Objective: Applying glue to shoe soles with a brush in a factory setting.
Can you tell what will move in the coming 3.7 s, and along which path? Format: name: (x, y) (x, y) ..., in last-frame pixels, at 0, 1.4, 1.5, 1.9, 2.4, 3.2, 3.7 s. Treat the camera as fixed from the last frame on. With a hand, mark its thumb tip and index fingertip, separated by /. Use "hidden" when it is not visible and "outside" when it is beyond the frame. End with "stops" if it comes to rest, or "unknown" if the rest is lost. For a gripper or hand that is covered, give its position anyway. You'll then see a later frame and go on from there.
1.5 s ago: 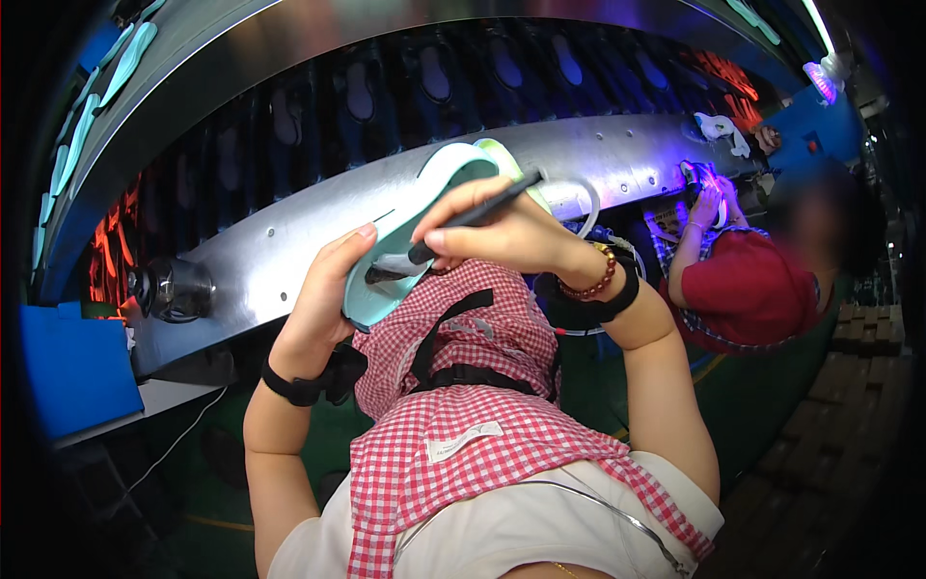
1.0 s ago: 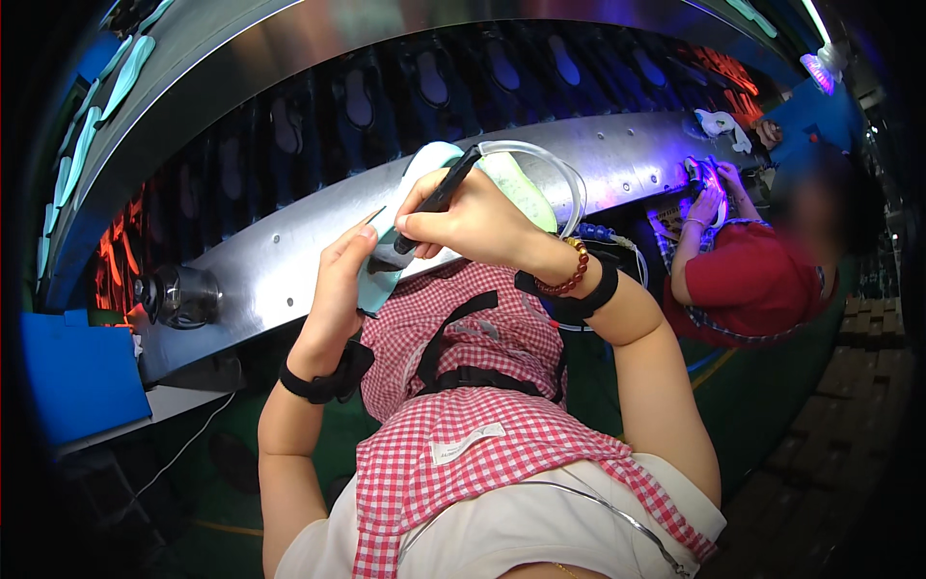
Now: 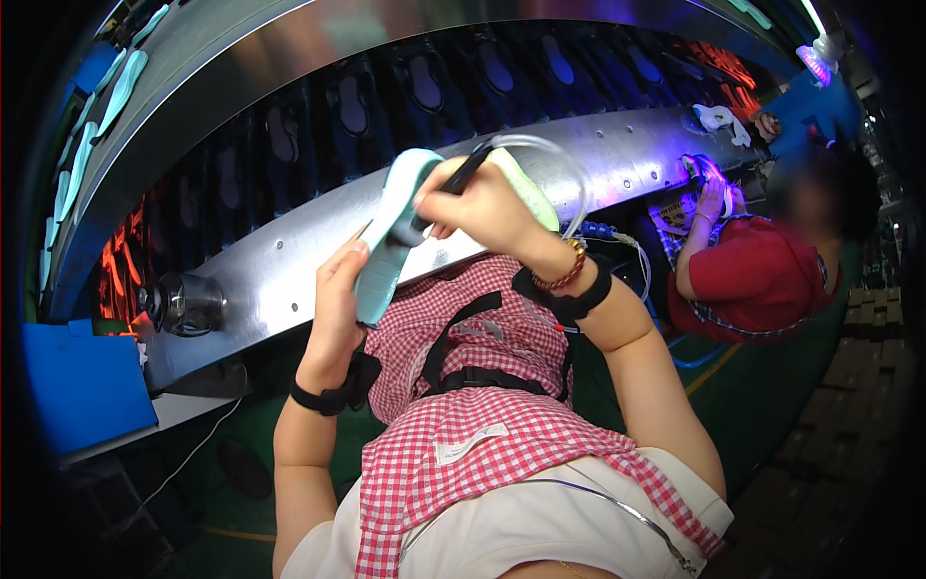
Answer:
black-handled glue brush with tube: (441, 198) (412, 234) (416, 237) (420, 267) (446, 229) (534, 167) (553, 156)
turquoise shoe sole: (391, 234) (383, 235) (387, 238) (360, 213) (369, 220) (224, 118) (145, 63)
left hand: (363, 243)/(388, 229) (356, 235)/(386, 225) (361, 235)/(390, 227) (321, 226)/(358, 217) (323, 238)/(369, 217) (165, 162)/(222, 124) outside/(173, 8)
right hand: (418, 209)/(418, 211) (399, 243)/(397, 208) (404, 246)/(402, 211) (419, 273)/(400, 256) (438, 229)/(422, 217) (586, 166)/(543, 152) (597, 157)/(565, 147)

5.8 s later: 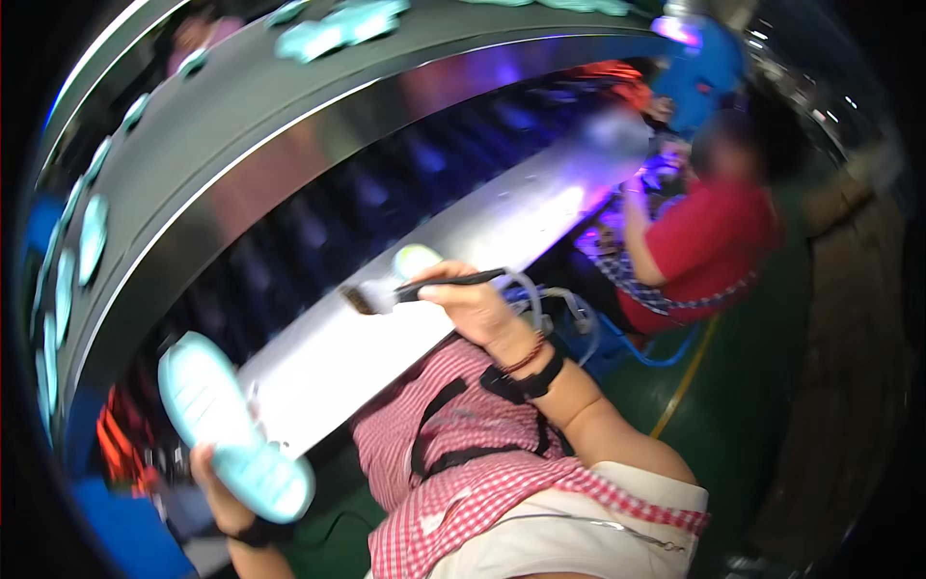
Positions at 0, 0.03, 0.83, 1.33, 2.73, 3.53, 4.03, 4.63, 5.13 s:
black-handled glue brush with tube: (422, 289) (417, 295) (357, 377) (383, 387) (398, 392) (437, 407) (416, 387) (395, 377) (416, 406)
turquoise shoe sole: (231, 430) (246, 424) (356, 386) (349, 389) (316, 350) (360, 398) (310, 401) (325, 397) (291, 390)
left hand: (184, 457)/(211, 405) (208, 443)/(235, 397) (299, 392)/(326, 354) (286, 388)/(326, 348) (276, 392)/(307, 356) (310, 405)/(345, 389) (251, 399)/(311, 352) (259, 411)/(305, 353) (228, 417)/(262, 350)
right hand: (414, 303)/(401, 288) (413, 307)/(398, 292) (361, 390)/(348, 376) (379, 403)/(366, 391) (404, 414)/(382, 402) (451, 414)/(431, 414) (426, 400)/(407, 386) (396, 402)/(379, 386) (412, 413)/(388, 404)

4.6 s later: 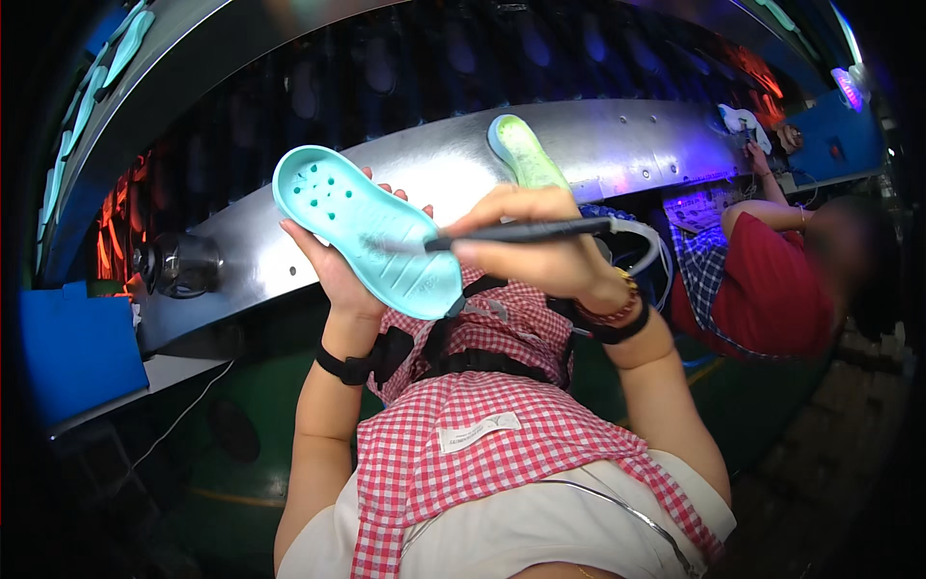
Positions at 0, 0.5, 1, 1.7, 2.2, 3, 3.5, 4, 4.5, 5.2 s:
black-handled glue brush with tube: (477, 237) (491, 283) (462, 232) (473, 242) (507, 291) (517, 258) (480, 200) (423, 212) (560, 219) (535, 179)
turquoise shoe sole: (368, 232) (332, 209) (342, 159) (359, 150) (446, 236) (417, 226) (408, 201) (395, 205) (243, 140) (134, 28)
left hand: (280, 225)/(366, 173) (239, 222)/(316, 151) (273, 208)/(347, 149) (291, 194)/(354, 144) (396, 204)/(435, 207) (375, 215)/(412, 211) (362, 209)/(409, 198) (366, 209)/(398, 194) (182, 195)/(243, 133) outside
right hand: (465, 268)/(453, 241) (481, 290)/(458, 268) (466, 246)/(449, 229) (462, 274)/(444, 255) (508, 307)/(483, 296) (519, 279)/(492, 254) (471, 206)/(464, 191) (400, 239)/(416, 191) (613, 182)/(568, 204) (566, 163)/(534, 165)

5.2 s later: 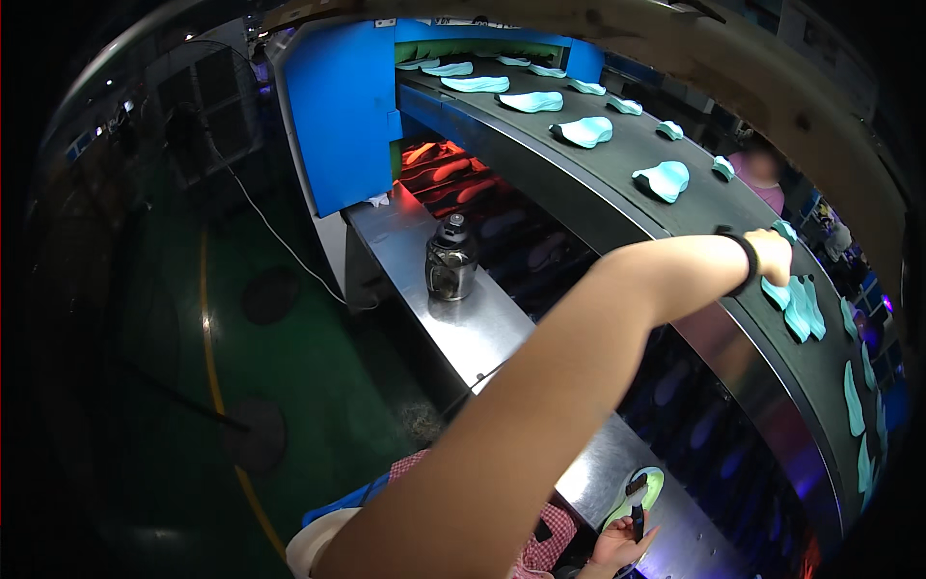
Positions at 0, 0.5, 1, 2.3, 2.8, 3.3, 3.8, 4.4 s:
black-handled glue brush with tube: (638, 518) (636, 536) (651, 515) (637, 511) (637, 522) (628, 497) (623, 475) (616, 507)
turquoise shoe sole: (776, 287) (772, 303) (711, 309) (600, 483) (606, 489) (608, 479) (604, 482) (618, 472)
left hand: (771, 278)/(773, 262) (768, 306)/(767, 292) (689, 318)/(691, 313) (609, 432)/(631, 466) (607, 437)/(636, 469) (592, 424)/(625, 456) (584, 427)/(615, 448) (595, 416)/(630, 447)
right hand: (660, 528)/(648, 512) (650, 547)/(642, 528) (673, 523)/(661, 509) (634, 517)/(646, 501) (631, 527)/(643, 514) (625, 501)/(633, 487) (617, 474)/(624, 463) (610, 502)/(615, 487)

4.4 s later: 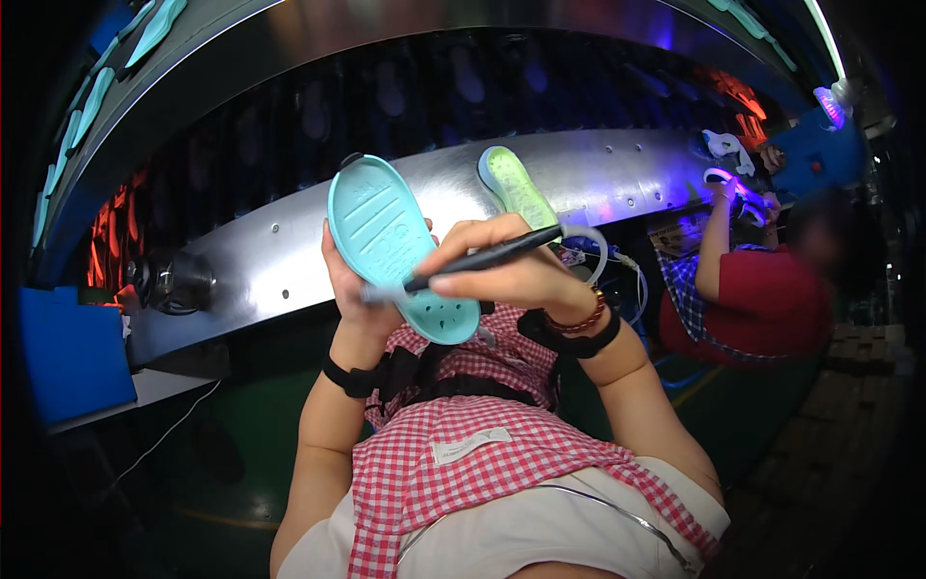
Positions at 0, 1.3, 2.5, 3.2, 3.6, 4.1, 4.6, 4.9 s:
black-handled glue brush with tube: (451, 271) (486, 294) (515, 273) (442, 251) (460, 255) (489, 309) (456, 267) (456, 269)
turquoise shoe sole: (396, 249) (394, 198) (413, 252) (377, 250) (364, 251) (316, 230) (332, 188) (353, 184)
left hand: (330, 224)/(398, 196) (334, 229)/(392, 205) (330, 247)/(380, 241) (301, 235)/(372, 200) (278, 235)/(364, 183) (224, 251)/(302, 171) (262, 238)/(331, 171) (291, 236)/(349, 180)
right hand: (437, 278)/(422, 257) (472, 306)/(453, 286) (518, 298)/(499, 278) (436, 267)/(427, 249) (449, 286)/(435, 260) (478, 318)/(461, 297) (462, 279)/(445, 261) (456, 292)/(437, 271)

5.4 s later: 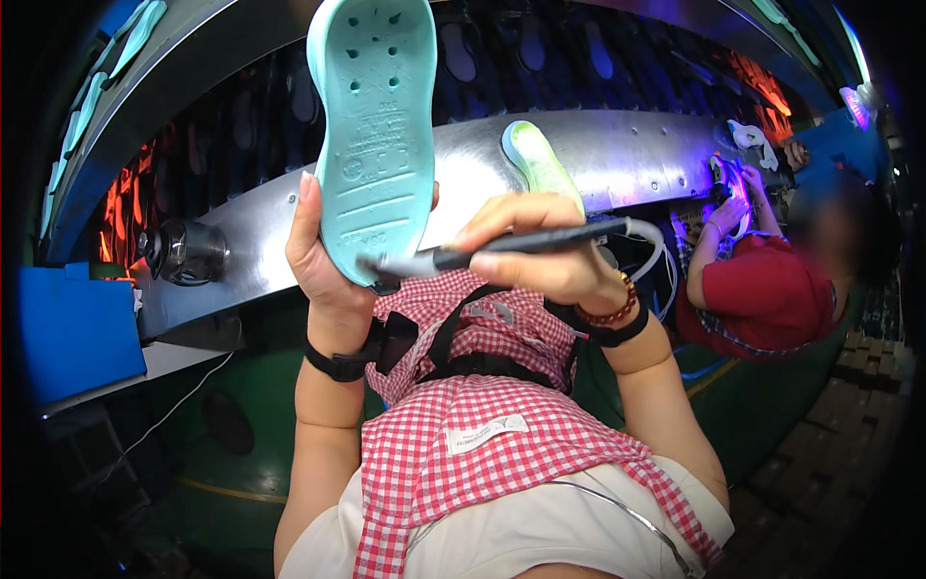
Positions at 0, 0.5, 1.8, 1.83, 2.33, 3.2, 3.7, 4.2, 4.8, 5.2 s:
black-handled glue brush with tube: (485, 252) (511, 278) (516, 195) (516, 204) (560, 165) (590, 200) (578, 203) (578, 187) (530, 179) (460, 168)
turquoise shoe sole: (375, 140) (458, 231) (420, 175) (413, 169) outside outside stops
turquoise shoe sole: hidden hidden outside outside outside outside outside outside (329, 165) (423, 223)
left hand: (297, 181)/(370, 139) (412, 208)/(441, 215) (376, 173)/(417, 159) (364, 166)/(409, 154) outside outside outside unknown
right hand: (482, 272)/(463, 249) (518, 311)/(495, 296) (503, 163)/(497, 144) (496, 187)/(485, 168) (582, 169)/(568, 155) (598, 204)/(589, 193) (588, 205)/(577, 194) (577, 194)/(569, 177) (535, 190)/(529, 168) (453, 174)/(448, 161)

